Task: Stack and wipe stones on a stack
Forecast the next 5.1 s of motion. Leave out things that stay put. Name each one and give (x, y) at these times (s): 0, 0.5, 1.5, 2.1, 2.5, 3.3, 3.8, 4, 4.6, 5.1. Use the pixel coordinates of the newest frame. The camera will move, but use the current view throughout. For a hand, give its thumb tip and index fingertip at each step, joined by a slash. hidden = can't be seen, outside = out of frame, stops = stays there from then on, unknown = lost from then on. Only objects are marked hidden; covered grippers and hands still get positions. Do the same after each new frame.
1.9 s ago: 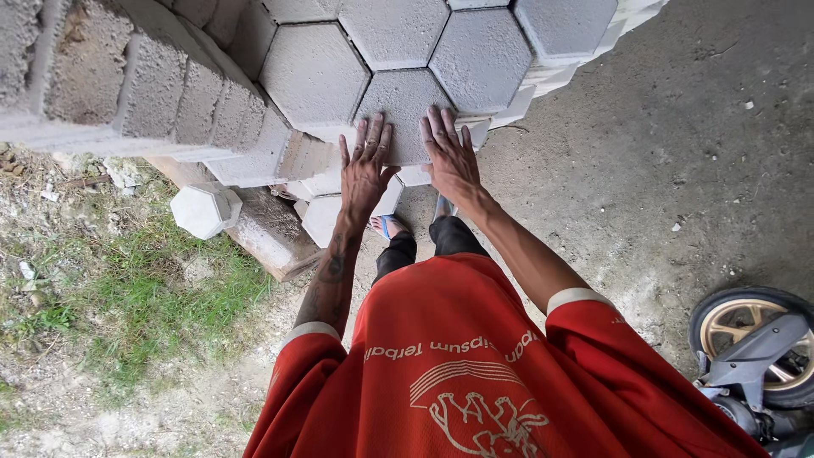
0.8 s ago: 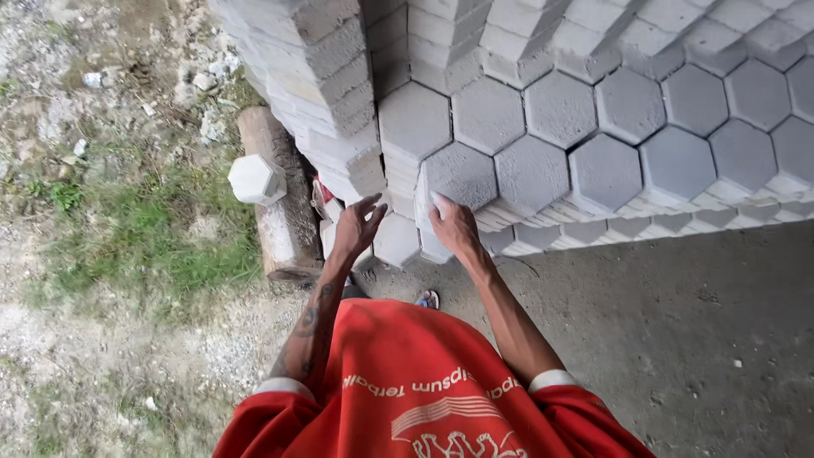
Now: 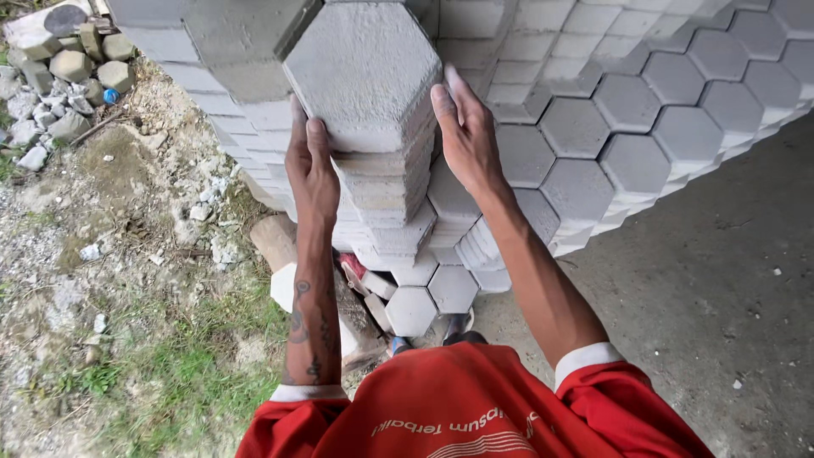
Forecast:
gray hexagonal paving stone: (362, 76) (372, 70) (384, 99) (466, 280) (449, 315) (446, 268) (445, 264) (445, 266) (443, 268) (442, 261)
left hand: (314, 122)/(297, 95) (369, 124)/(299, 91) (359, 139)/(325, 133) (443, 300)/(411, 275) (438, 316)/(421, 308) (432, 275)/(423, 274) (434, 271)/(429, 268) (435, 274)/(430, 272) (435, 278)/(425, 271) (416, 286)/(411, 283)
right hand: (438, 90)/(450, 68) (422, 65)/(441, 56) (419, 85)/(451, 51) (500, 293)/(521, 273) (467, 315)/(479, 311) (461, 283)/(464, 278) (462, 275)/(465, 269) (462, 273)/(464, 269) (461, 283)/(461, 281) (456, 285)/(460, 288)

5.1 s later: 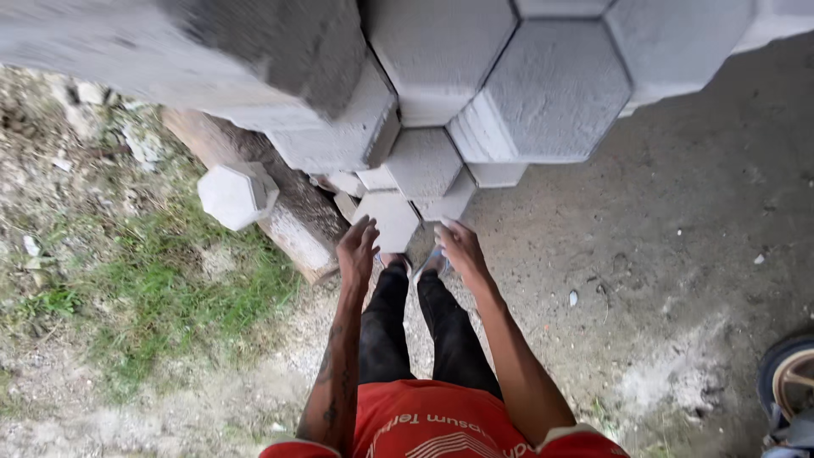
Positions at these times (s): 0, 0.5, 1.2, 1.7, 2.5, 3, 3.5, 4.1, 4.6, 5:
gray hexagonal paving stone: hidden hidden hidden outside (445, 245) (431, 178) (429, 167) (428, 161) stops
left hand: (373, 225)/(368, 217) outside unknown

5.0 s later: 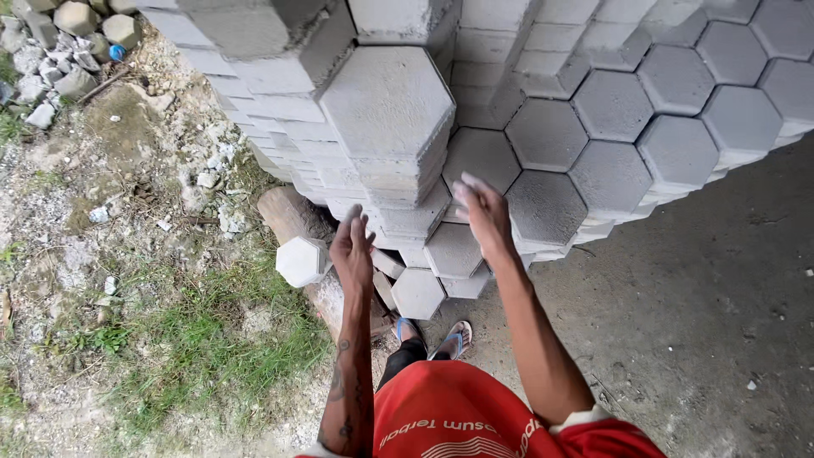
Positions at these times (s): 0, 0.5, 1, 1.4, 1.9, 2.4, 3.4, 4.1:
gray hexagonal paving stone: (387, 102) (397, 130) (401, 138) (405, 163) (465, 311) (455, 275) (453, 258) (454, 249)
left hand: (357, 218)/(356, 206) (352, 165)/(337, 154) (355, 136)/(337, 122) (364, 184)/(344, 159) (449, 309)/(434, 292) (454, 262)/(439, 249) (454, 264)/(463, 245) (439, 293)/(432, 282)
right hand: (460, 183)/(465, 173) (438, 133)/(454, 114) (435, 130)/(460, 117) (455, 172)/(474, 144) (516, 286)/(518, 279) (492, 259)/(497, 256) (486, 271)/(475, 246) (476, 278)/(480, 271)

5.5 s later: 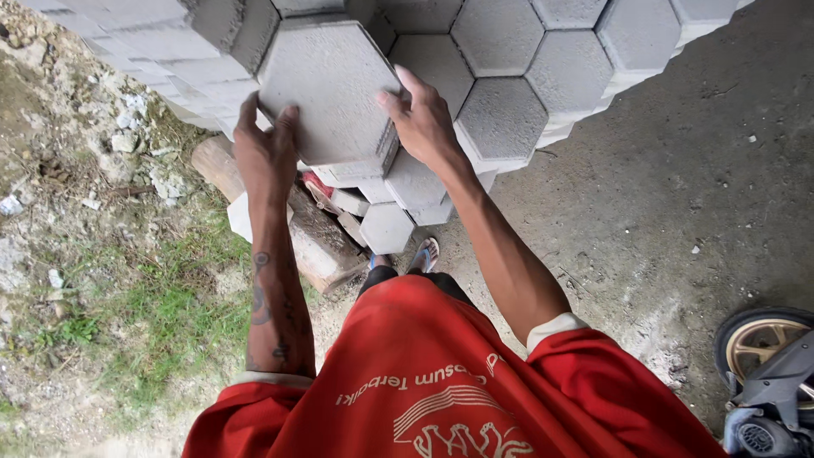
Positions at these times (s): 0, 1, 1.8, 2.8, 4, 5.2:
gray hexagonal paving stone: (328, 90) (432, 211) (425, 176) (405, 170) stops
gray hexagonal paving stone: hidden hidden hidden (320, 72) (342, 105) (439, 183)
left hand: (295, 106)/(260, 90) (419, 217)/(395, 207) (421, 208)/(424, 188) (284, 161)/(279, 149) (309, 126)/(287, 103) (436, 208)/(402, 182)
right hand: (382, 90)/(399, 68) (457, 214)/(465, 203) (444, 209)/(437, 189) (402, 100)/(411, 84) (385, 107)/(403, 84) (461, 203)/(475, 176)

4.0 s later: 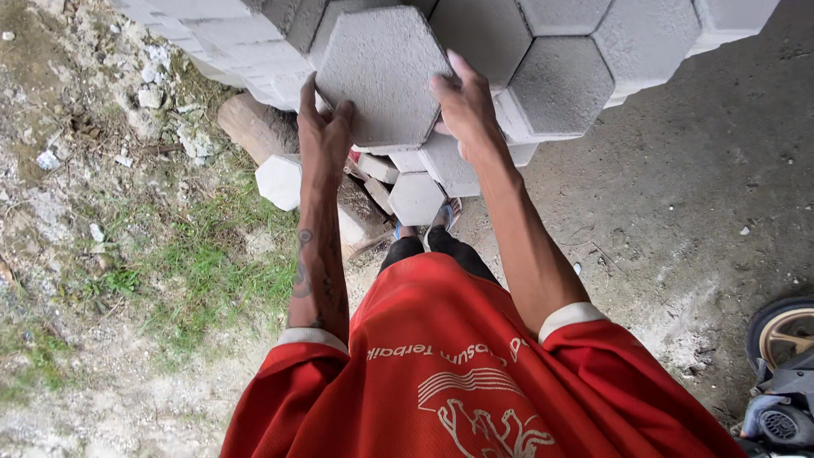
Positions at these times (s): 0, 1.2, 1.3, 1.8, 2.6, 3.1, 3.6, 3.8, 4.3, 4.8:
gray hexagonal paving stone: (383, 76) (483, 163) (482, 163) (476, 143) (500, 120) stops
gray hexagonal paving stone: hidden (362, 101) (362, 101) (362, 101) (363, 66) (385, 106) (416, 139) (466, 168) (485, 169) (490, 170)
left hand: (346, 102)/(321, 73) (477, 190)/(441, 159) (476, 214)/(473, 174) (463, 192)/(475, 157) (344, 96)/(341, 116) (347, 138)/(330, 137) (396, 157)/(361, 136) (443, 185)/(416, 168) (465, 184)/(437, 164) (477, 219)/(484, 191)
right hand: (433, 79)/(455, 50) (503, 184)/(521, 154) (483, 204)/(498, 168) (490, 191)/(486, 152) (407, 52)/(421, 37) (436, 94)/(439, 82) (474, 132)/(476, 117) (522, 164)/(521, 151) (528, 181)/(536, 157) (509, 211)/(512, 187)

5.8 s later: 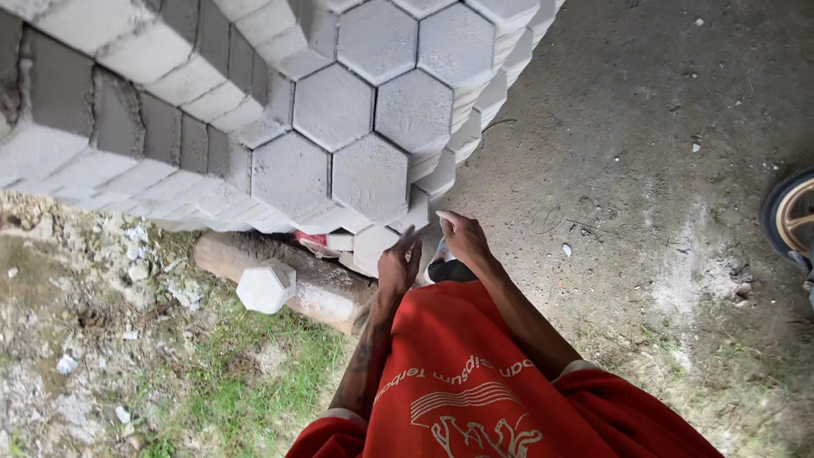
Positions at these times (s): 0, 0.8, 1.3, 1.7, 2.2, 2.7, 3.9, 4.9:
left hand: (420, 244)/(423, 234) (645, 116)/(642, 116) outside/(693, 7) outside outside outside outside outside
right hand: (442, 219)/(435, 214) (664, 127)/(652, 128) outside outside outside outside outside outside

